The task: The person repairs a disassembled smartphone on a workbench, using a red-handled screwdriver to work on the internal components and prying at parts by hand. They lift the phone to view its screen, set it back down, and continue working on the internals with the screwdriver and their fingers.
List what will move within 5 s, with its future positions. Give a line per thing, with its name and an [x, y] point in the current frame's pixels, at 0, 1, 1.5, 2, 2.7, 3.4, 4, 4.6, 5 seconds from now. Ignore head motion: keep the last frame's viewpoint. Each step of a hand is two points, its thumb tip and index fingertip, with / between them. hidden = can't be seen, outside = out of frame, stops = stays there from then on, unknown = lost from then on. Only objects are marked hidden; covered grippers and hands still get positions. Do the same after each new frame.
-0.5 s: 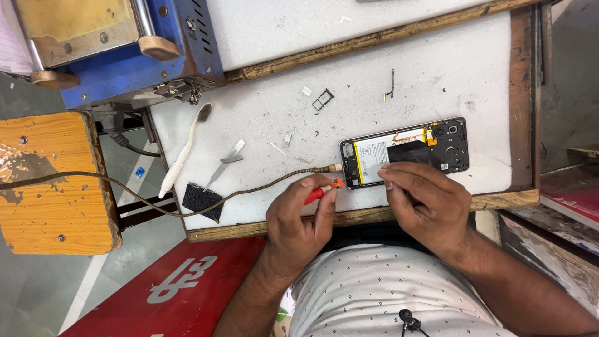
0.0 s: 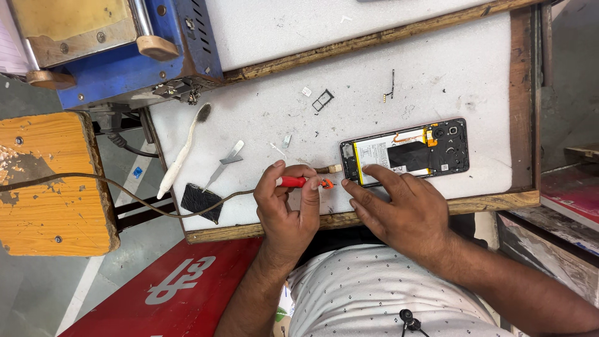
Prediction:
red-handled screwdriver: [304, 183] [308, 181] [317, 183] [323, 185] [360, 189] [357, 183] [355, 182] [356, 175] [292, 148]
left hand: [313, 180]/[284, 163] [315, 178]/[285, 162] [329, 182]/[295, 170] [337, 182]/[311, 175] [365, 200]/[387, 190] [364, 200]/[384, 189] [366, 194]/[386, 182] [361, 191]/[379, 180] [296, 153]/[257, 131]
right hand: [354, 205]/[344, 184] [359, 202]/[352, 178] [363, 209]/[350, 189] [367, 205]/[366, 197] [369, 209]/[371, 194] [374, 208]/[375, 195] [371, 205]/[374, 187] [379, 182]/[380, 170] [342, 90]/[332, 71]

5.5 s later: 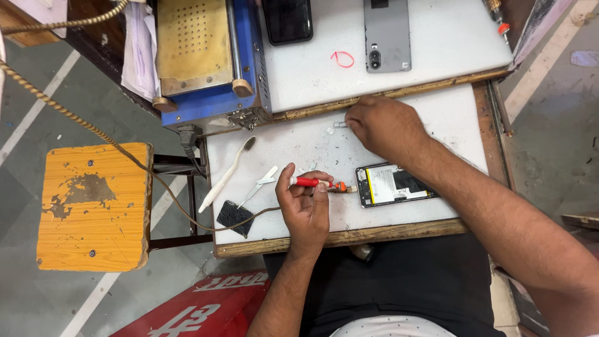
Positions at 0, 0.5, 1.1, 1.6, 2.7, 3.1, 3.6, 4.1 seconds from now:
red-handled screwdriver: [318, 183] [320, 184] [321, 185] [362, 213] [339, 215] [339, 215] [338, 214] [347, 211]
left hand: [322, 186]/[297, 164] [323, 186]/[297, 165] [325, 187]/[298, 165] [369, 220]/[346, 198] [348, 215]/[327, 204] [347, 215]/[327, 203] [346, 214]/[326, 202] [365, 212]/[350, 200]
right hand: [350, 125]/[355, 121] [349, 141]/[355, 138] [407, 181]/[409, 178] [390, 216]/[394, 209] [392, 210]/[396, 191] [394, 209]/[393, 197] stops

